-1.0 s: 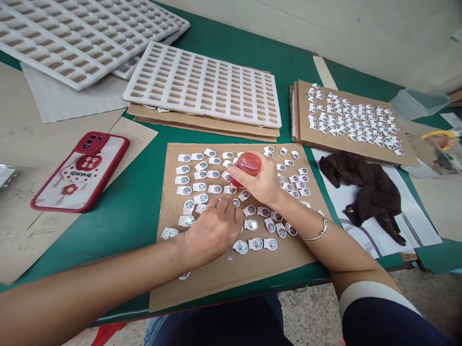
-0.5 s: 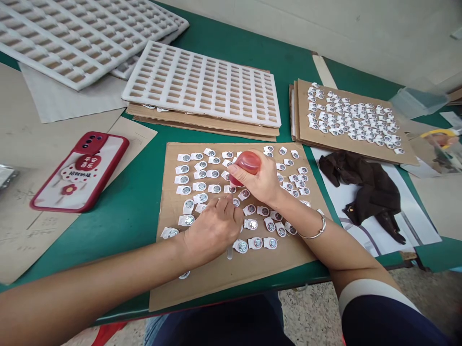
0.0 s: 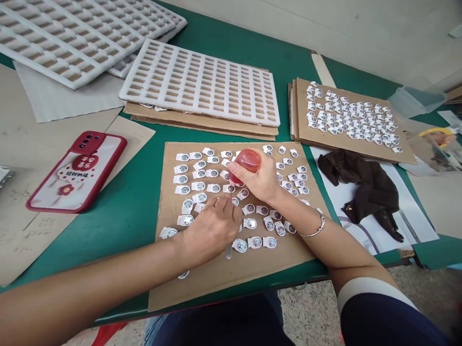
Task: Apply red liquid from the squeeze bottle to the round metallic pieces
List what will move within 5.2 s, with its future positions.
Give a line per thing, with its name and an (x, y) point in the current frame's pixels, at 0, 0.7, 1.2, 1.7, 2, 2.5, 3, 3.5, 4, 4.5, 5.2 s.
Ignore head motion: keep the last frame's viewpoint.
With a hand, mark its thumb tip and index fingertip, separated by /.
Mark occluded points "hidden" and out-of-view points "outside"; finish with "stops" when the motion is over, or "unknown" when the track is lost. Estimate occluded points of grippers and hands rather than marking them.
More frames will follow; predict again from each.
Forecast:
red squeeze bottle: (245, 164) (246, 164) (246, 166) (244, 163) (264, 177) (270, 187) (268, 187) (266, 187) (265, 190) stops
metal tweezers: (230, 239) (230, 239) (229, 239) (220, 211) (221, 194) (209, 189) stops
left hand: (226, 212)/(230, 214) (226, 211)/(229, 216) (229, 213)/(229, 217) (227, 204)/(231, 207) (229, 194)/(228, 202) (226, 193)/(226, 196) stops
right hand: (229, 167)/(237, 162) (229, 166)/(239, 162) (228, 169)/(238, 161) (227, 172)/(234, 161) (245, 183)/(257, 161) (253, 189)/(262, 177) unknown

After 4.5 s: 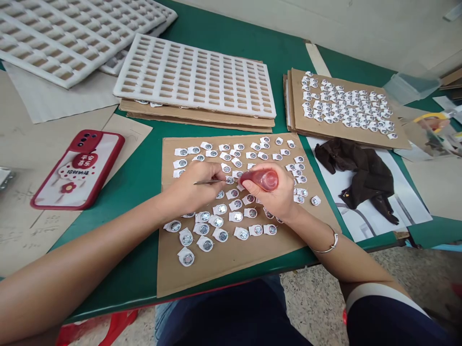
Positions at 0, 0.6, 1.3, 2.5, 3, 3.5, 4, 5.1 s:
red squeeze bottle: (261, 180) (261, 179) (262, 179) (258, 180) (305, 151) (303, 155) (299, 162) (261, 169)
metal tweezers: (211, 182) (210, 180) (210, 179) (210, 177) (200, 175) (212, 207) (214, 207) (233, 243)
left hand: (224, 184)/(226, 187) (225, 183)/(226, 184) (224, 182)/(225, 185) (225, 183)/(226, 185) (227, 177)/(228, 176) (231, 202)/(232, 200) (229, 203)/(230, 202) (227, 221)/(233, 226)
right hand: (245, 184)/(255, 171) (245, 184)/(254, 172) (246, 184)/(254, 172) (242, 185)/(250, 172) (331, 131)/(300, 147) (316, 140)/(298, 147) (314, 142)/(295, 148) (243, 172)/(257, 160)

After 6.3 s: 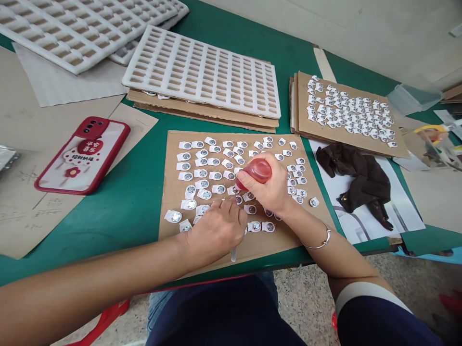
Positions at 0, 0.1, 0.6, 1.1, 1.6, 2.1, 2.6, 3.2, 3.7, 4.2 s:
red squeeze bottle: (255, 173) (255, 173) (256, 171) (257, 169) (260, 169) (274, 167) (284, 183) (274, 186) stops
metal tweezers: (235, 241) (235, 241) (234, 241) (234, 241) (235, 239) (229, 232) (222, 211) stops
left hand: (233, 216)/(235, 218) (233, 215)/(234, 218) (232, 215)/(234, 217) (233, 214)/(235, 218) (231, 214)/(233, 220) (227, 213)/(231, 219) (234, 204)/(236, 208) stops
right hand: (237, 177)/(250, 165) (238, 176)/(251, 165) (239, 174)/(252, 163) (241, 171)/(255, 162) (242, 172)/(257, 163) (255, 168)/(269, 155) (267, 185)/(276, 176) (258, 188)/(267, 178) (256, 190)/(266, 178) (256, 191)/(267, 180)

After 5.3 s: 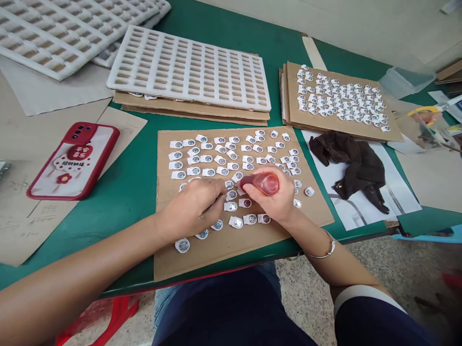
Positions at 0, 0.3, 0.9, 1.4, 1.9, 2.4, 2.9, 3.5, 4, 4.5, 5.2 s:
red squeeze bottle: (262, 184) (262, 183) (262, 183) (262, 184) (261, 185) (259, 186) (259, 186) (271, 178) (329, 152) (324, 151) (320, 147)
metal tweezers: (212, 205) (212, 201) (212, 200) (208, 195) (205, 187) (204, 184) (203, 183) (203, 183) (144, 143) (155, 146) (164, 154)
left hand: (224, 197)/(225, 204) (222, 195)/(227, 199) (222, 195)/(226, 199) (220, 192)/(224, 195) (221, 187)/(220, 193) (219, 187)/(221, 192) (220, 187)/(221, 192) (221, 188)/(220, 192) (182, 140)/(177, 136) (182, 144)/(177, 140) (185, 150)/(182, 140)
right hand: (245, 189)/(255, 176) (246, 187)/(255, 175) (245, 187)/(256, 175) (245, 189)/(255, 176) (243, 190)/(254, 177) (242, 191)/(252, 178) (242, 191)/(250, 178) (266, 177)/(268, 168) (357, 139)/(326, 144) (357, 140)/(319, 146) (354, 139)/(314, 139)

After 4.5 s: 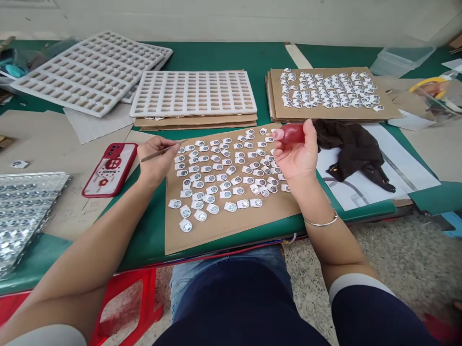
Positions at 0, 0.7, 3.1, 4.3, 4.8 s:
red squeeze bottle: (291, 134) (288, 131) (324, 121) (310, 129) (297, 132)
metal tweezers: (162, 151) (169, 157) (162, 156) hidden (173, 157)
right hand: (313, 119)/(287, 130) (310, 119)/(284, 126) (339, 114)/(311, 117) (321, 114)/(303, 126) (306, 118)/(287, 134)

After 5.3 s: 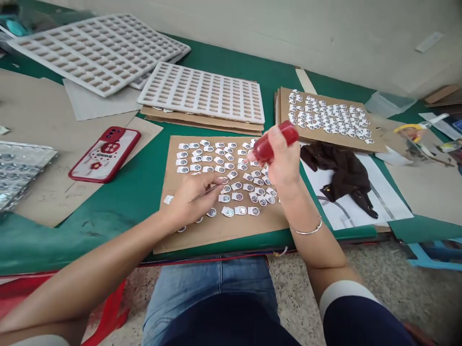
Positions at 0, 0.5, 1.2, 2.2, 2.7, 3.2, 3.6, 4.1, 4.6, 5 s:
red squeeze bottle: (273, 143) (257, 151) (254, 154) (234, 167) (233, 167) (234, 166) stops
metal tweezers: (207, 192) (204, 200) (212, 207) (225, 230) stops
left hand: (221, 187)/(223, 186) (217, 194)/(220, 196) (218, 198)/(220, 203) (225, 209)/(226, 212) stops
right hand: (273, 124)/(262, 135) (250, 140)/(250, 152) (246, 146)/(247, 155) (217, 171)/(228, 167) (217, 170)/(228, 167) (218, 170)/(228, 166) (219, 170)/(228, 167) (218, 169)/(228, 167) (220, 168)/(229, 165) (221, 165)/(231, 164)

